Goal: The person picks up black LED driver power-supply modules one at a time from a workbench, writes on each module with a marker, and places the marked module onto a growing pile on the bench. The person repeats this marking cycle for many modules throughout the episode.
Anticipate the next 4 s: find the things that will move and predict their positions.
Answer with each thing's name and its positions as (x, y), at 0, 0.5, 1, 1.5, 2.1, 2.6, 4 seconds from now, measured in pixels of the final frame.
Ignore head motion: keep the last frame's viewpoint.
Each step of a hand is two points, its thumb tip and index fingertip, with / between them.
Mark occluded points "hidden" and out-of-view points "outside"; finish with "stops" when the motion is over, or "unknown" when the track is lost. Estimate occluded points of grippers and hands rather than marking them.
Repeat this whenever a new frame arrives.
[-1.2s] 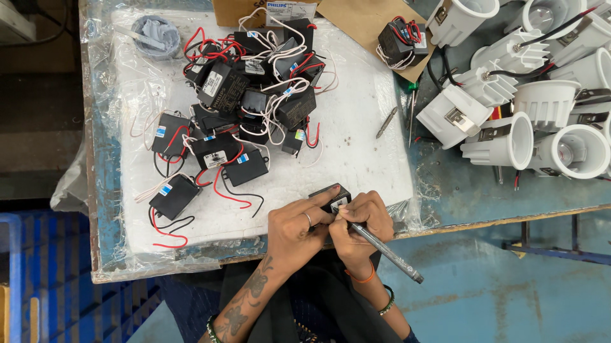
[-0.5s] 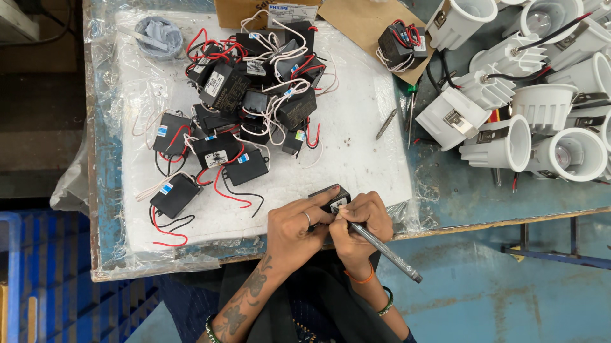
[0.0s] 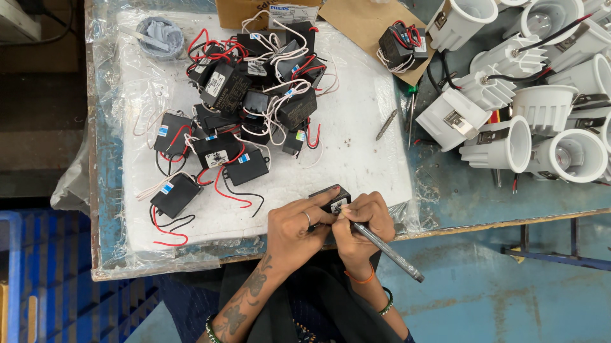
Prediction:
grey marker pen: (386, 250) (386, 247) (387, 246) (387, 245) (384, 237) (393, 223) (383, 207)
left hand: (328, 222)/(329, 219) (327, 221)/(329, 218) (327, 222)/(329, 219) (327, 221)/(329, 218) (325, 215)/(328, 212) (326, 210)/(328, 207) (370, 64)/(364, 38)
right hand: (343, 213)/(349, 215) (343, 211)/(350, 213) (345, 211)/(352, 214) (344, 210)/(352, 213) (344, 205)/(351, 210) (357, 195)/(362, 199) (357, 184)/(359, 188)

